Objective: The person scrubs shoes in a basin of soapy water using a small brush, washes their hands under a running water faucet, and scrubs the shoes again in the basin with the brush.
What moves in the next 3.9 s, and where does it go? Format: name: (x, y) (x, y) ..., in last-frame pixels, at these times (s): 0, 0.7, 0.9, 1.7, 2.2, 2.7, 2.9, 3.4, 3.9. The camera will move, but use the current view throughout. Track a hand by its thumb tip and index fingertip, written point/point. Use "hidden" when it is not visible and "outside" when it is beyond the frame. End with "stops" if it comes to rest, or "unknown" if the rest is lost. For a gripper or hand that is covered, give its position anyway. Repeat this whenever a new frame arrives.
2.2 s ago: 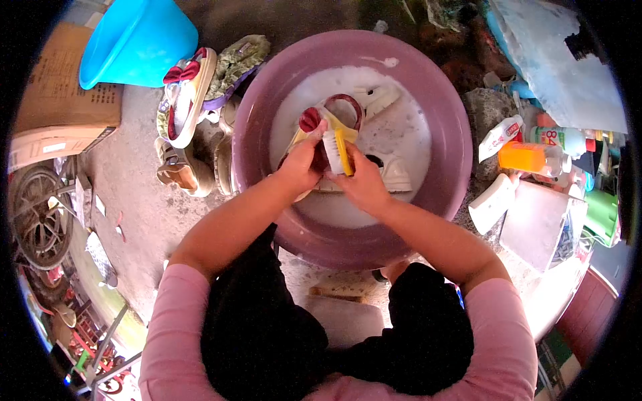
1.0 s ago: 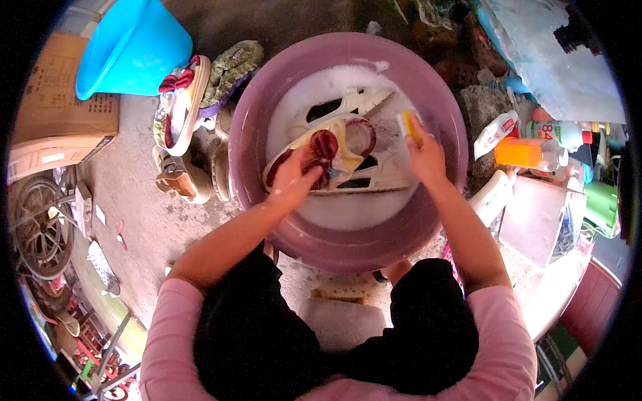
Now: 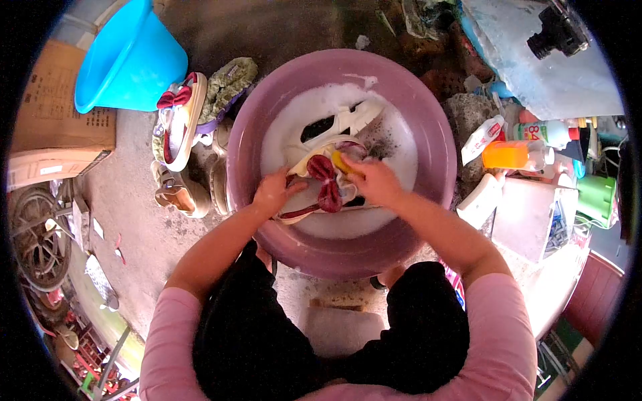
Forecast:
yellow scrub brush with white bristles: (344, 163) (402, 143) (399, 145) (326, 123) (294, 198) (386, 148) (371, 174) (374, 175) (400, 158)
cream shoe with red bow: (319, 182) (328, 177) (325, 166) (303, 158) (302, 155) (322, 173) (330, 175) stops
left hand: (307, 183)/(292, 170) (305, 177)/(292, 168) (304, 173)/(304, 169) (301, 166)/(314, 168) (297, 172)/(314, 177) (295, 186)/(286, 172) (320, 163)/(321, 138) (355, 178)/(355, 163) (299, 88)/(284, 66)
right hand: (354, 173)/(345, 153) (397, 156)/(400, 142) (397, 156)/(403, 137) (339, 143)/(332, 118) (313, 222)/(286, 201) (396, 150)/(382, 152) (383, 180)/(367, 172) (377, 201)/(373, 161) (399, 174)/(400, 160)

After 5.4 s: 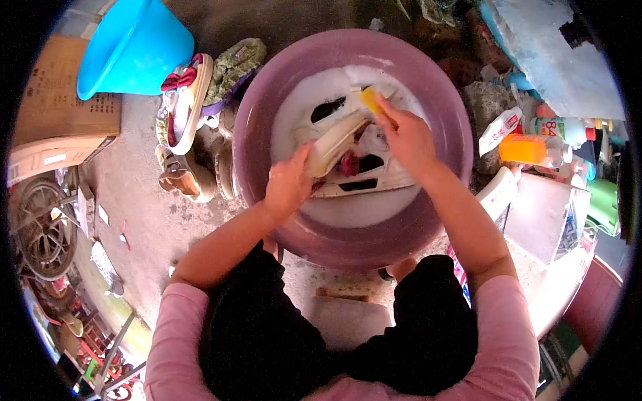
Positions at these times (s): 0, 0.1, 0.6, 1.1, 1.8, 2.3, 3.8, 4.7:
yellow scrub brush with white bristles: (372, 102) (360, 110) (401, 107) (355, 103) (350, 128) (347, 145) (363, 162) (352, 166)
cream shoe with red bow: (337, 145) (333, 145) (356, 158) (351, 156) (338, 164) (330, 169) (342, 172) (361, 184)
left hand: (305, 173)/(312, 143) (304, 170)/(308, 140) (322, 176)/(322, 144) (338, 164)/(334, 116) (305, 168)/(307, 153) (312, 176)/(318, 146) (334, 173)/(335, 150) (353, 164)/(355, 139)
right hand: (372, 127)/(369, 100) (367, 136)/(365, 111) (406, 111)/(401, 104) (366, 125)/(366, 97) (378, 147)/(374, 133) (353, 170)/(350, 144) (373, 160)/(362, 144) (373, 158)/(365, 135)

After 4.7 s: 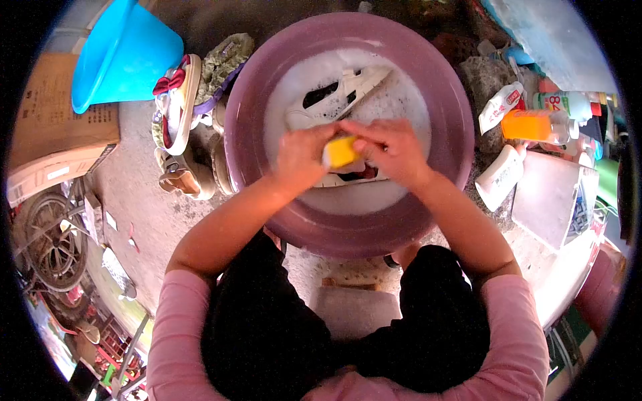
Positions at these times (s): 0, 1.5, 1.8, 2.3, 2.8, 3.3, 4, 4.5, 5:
yellow scrub brush with white bristles: (342, 151) (389, 129) (369, 141) (391, 126) (390, 124) (363, 138) (334, 138) (366, 119) (350, 120)
cream shoe with red bow: (348, 169) (366, 153) (365, 164) (363, 145) (362, 149) (351, 132) (353, 148) (364, 141) (357, 146)
left hand: (343, 150)/(344, 124) (362, 149)/(360, 133) (364, 149)/(362, 130) (353, 140)/(359, 122) (354, 145)/(358, 123) (350, 141)/(351, 116) (339, 145)/(342, 113) (343, 139)/(352, 104) (338, 149)/(336, 130)
right hand: (364, 142)/(353, 119) (389, 122)/(384, 112) (388, 123)/(379, 114) (394, 117)/(386, 101) (389, 120)/(382, 100) (372, 121)/(364, 111) (347, 123)/(336, 105) (383, 111)/(369, 95) (366, 106)/(365, 97)

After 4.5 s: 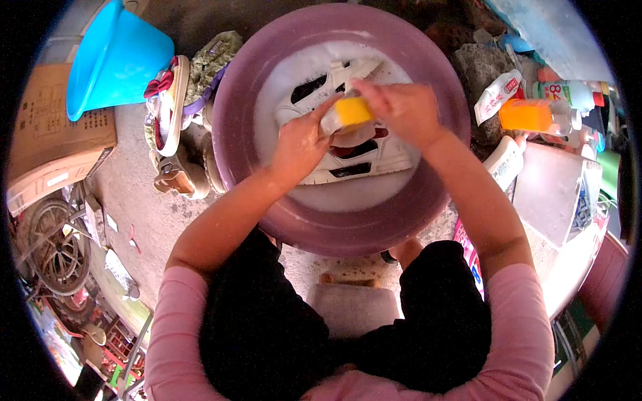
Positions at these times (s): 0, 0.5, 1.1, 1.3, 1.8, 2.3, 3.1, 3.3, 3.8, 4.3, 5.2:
yellow scrub brush with white bristles: (351, 112) (334, 114) (331, 127) (369, 97) (352, 113) (366, 113) (328, 156) (401, 93) (386, 110) (303, 153) (387, 99)
cream shoe with red bow: (351, 135) (344, 140) (335, 146) (327, 126) (334, 141) (341, 145) (338, 173) (341, 152) (340, 151) (348, 129) (335, 148)
left hand: (329, 134)/(337, 97) (325, 144)/(322, 125) (316, 142)/(323, 108) (313, 141)/(313, 106) (321, 147)/(324, 123) (335, 149)/(333, 123) (322, 159)/(325, 112) (315, 162)/(319, 109) (331, 167)/(327, 109) (341, 157)/(328, 104) (316, 158)/(316, 108)
right hand: (370, 104)/(354, 88) (350, 99)/(349, 89) (342, 114)/(345, 106) (376, 89)/(377, 89) (356, 107)/(350, 98) (374, 107)/(365, 95) (350, 130)/(344, 118) (381, 107)/(383, 110) (355, 153)/(353, 133) (337, 152)/(326, 134) (392, 117)/(394, 106)

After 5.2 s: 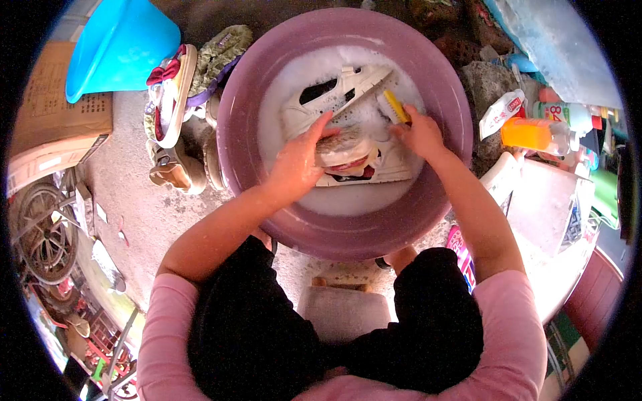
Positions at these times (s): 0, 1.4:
yellow scrub brush with white bristles: (394, 107) (381, 132)
right hand: (399, 126)/(401, 116) (384, 140)/(379, 120)

